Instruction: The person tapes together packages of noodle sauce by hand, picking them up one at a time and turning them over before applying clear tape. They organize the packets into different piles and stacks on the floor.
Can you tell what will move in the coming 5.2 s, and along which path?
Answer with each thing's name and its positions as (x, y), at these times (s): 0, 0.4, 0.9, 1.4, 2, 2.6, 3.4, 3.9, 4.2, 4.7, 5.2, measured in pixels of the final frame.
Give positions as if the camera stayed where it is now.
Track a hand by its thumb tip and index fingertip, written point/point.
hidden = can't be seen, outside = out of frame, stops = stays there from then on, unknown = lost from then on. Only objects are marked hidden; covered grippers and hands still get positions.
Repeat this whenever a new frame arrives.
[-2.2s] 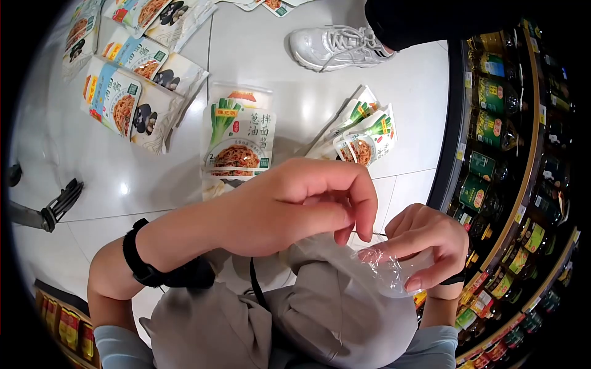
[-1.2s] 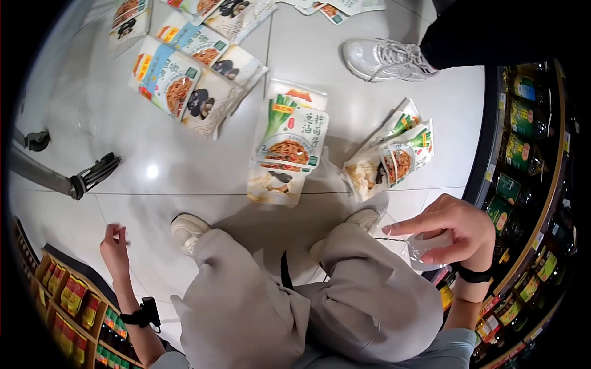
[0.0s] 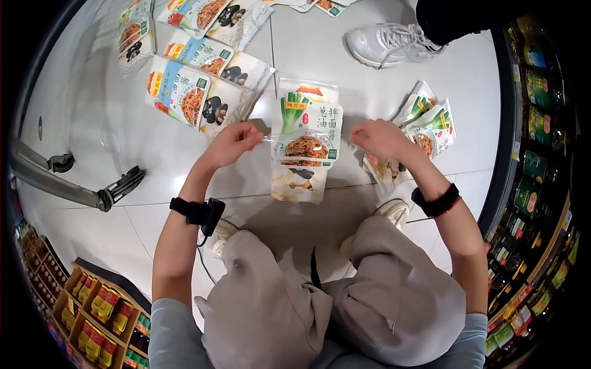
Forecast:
clear tape roll: (379, 169) (362, 152) (363, 155) (362, 154) (342, 162) (340, 160) (376, 173) (360, 179) (387, 184) hidden hidden
noodle package with green scallion sauce packets: (306, 140) (306, 140) (306, 140) (308, 138) (310, 147) (309, 142) (301, 155) (300, 167) (283, 158) (332, 156) (379, 145)
left hand: (261, 134)/(253, 143) (270, 133)/(264, 134) (271, 136)/(263, 138) (271, 131)/(263, 132) (300, 124)/(306, 131) (288, 120)/(288, 120) (286, 137)/(288, 125) (288, 151)/(292, 132) (253, 141)/(278, 123) (312, 137)/(314, 115) (313, 135)/(318, 100)
right hand: (354, 136)/(357, 140) (348, 134)/(342, 130) (352, 137)/(342, 138) (346, 134)/(345, 135) (331, 142)/(325, 143) (331, 139)/(326, 141) (357, 155)/(349, 154) (353, 164)/(337, 163) (379, 173)/(366, 176) (326, 141)/(315, 124) (346, 141)/(331, 119)

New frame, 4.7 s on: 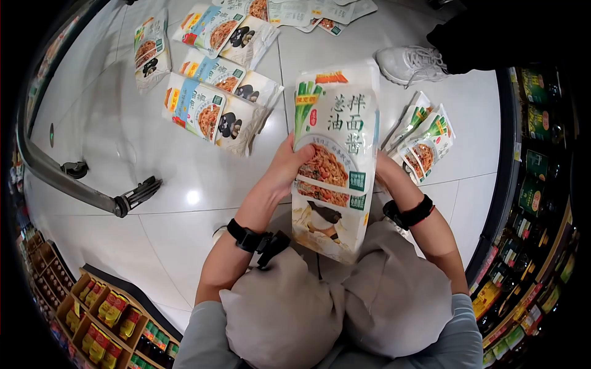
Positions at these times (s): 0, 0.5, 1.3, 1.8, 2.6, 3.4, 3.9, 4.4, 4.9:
clear tape roll: hidden hidden (337, 142) (351, 134) (355, 115) (367, 139) (357, 144) hidden hidden
noodle package with green scallion sauce packets: (334, 161) (366, 148) (396, 164) (405, 162) (261, 144) (207, 131) (187, 147) (260, 150) (348, 185)
left hand: (317, 147)/(319, 128) (317, 144)/(321, 114) (347, 185)/(355, 179) (384, 218)/(379, 153) (270, 102)/(315, 90) (290, 91)/(374, 118) (301, 133)/(369, 210) (304, 138)/(365, 245) (288, 145)/(363, 233)
right hand: (330, 151)/(321, 136) (347, 149)/(334, 131) (362, 163)/(335, 131) (369, 118)/(347, 117) (341, 119)/(320, 100) (355, 147)/(319, 98) (335, 172)/(311, 137) (370, 193)/(351, 171) (361, 194)/(350, 175)

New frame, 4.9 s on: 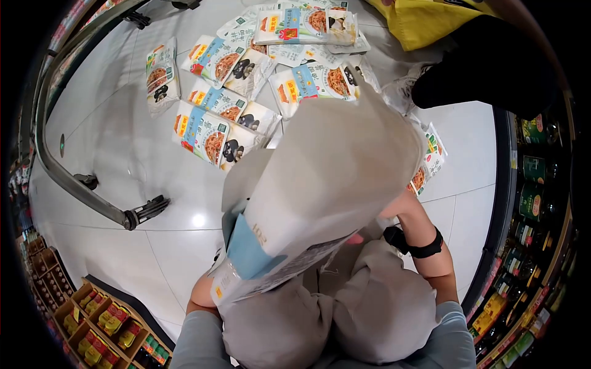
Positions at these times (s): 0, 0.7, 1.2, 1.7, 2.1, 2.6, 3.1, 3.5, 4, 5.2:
clear tape roll: hidden hidden hidden (312, 182) (301, 188) (319, 181) (335, 200) (328, 188) hidden (343, 197)
noodle package with green scallion sauce packets: (314, 194) (282, 185) (306, 187) (289, 189) (273, 189) (276, 184) (281, 186) (281, 188) (335, 171) (297, 202)
left hand: (270, 165)/(326, 230) (206, 172)/(252, 168) (292, 189)/(284, 179) (280, 182)/(277, 183) (255, 182)/(252, 178) (268, 184)/(262, 170) (268, 188)/(266, 174) (259, 186)/(264, 169) (272, 176)/(301, 137) (279, 200)/(287, 192)
right hand: (345, 209)/(333, 192) (333, 207)/(322, 196) (324, 180)/(321, 184) (303, 181)/(301, 181) (288, 186)/(292, 191) (303, 178)/(303, 177) (321, 190)/(320, 191) (324, 189)/(320, 189) (313, 139)/(302, 124) (323, 191)/(321, 186)

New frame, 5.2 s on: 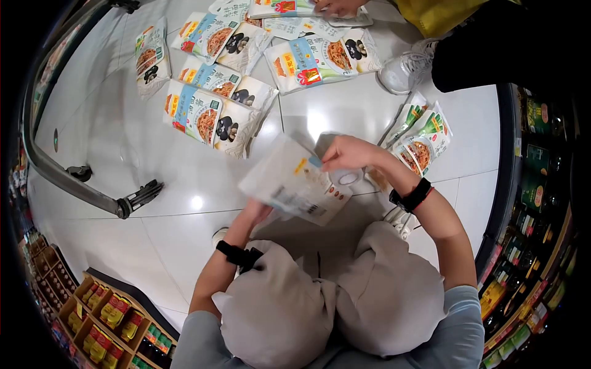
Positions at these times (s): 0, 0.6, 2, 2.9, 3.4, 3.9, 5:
clear tape roll: (345, 176) (345, 165) hidden (361, 160) (354, 165) (348, 169) (379, 150)
noodle package with green scallion sauce packets: (295, 182) (304, 168) (285, 158) (279, 153) (338, 174) (311, 163) (281, 150)
left hand: (277, 180)/(286, 170) (294, 165)/(286, 153) (263, 138)/(274, 140) (259, 156)/(264, 135) (297, 169)/(325, 150) (305, 168)/(301, 158) (246, 143)/(279, 139)
right hand: (324, 169)/(322, 164) (329, 158)/(336, 156) (297, 147)/(314, 153) (352, 157)/(343, 152) (324, 136)/(314, 130) (335, 153)/(328, 152) (366, 154)/(358, 145)

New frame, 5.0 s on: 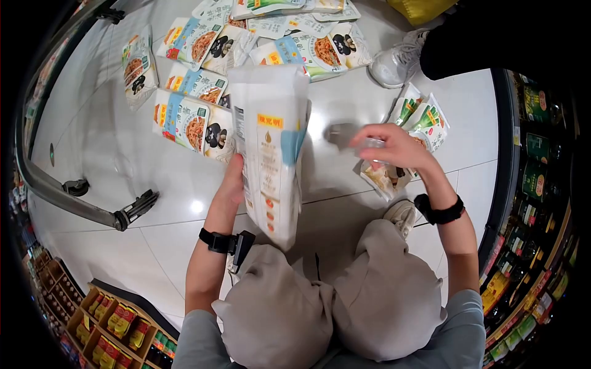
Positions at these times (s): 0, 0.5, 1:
clear tape roll: (371, 150) (338, 159) (339, 179)
noodle package with green scallion sauce packets: (271, 155) (309, 171) (301, 173)
left hand: (233, 150)/(268, 143) (288, 162)/(307, 168) (287, 187)/(280, 162)
right hand: (357, 155)/(349, 145) (324, 163)/(319, 162) (314, 166)/(312, 157)

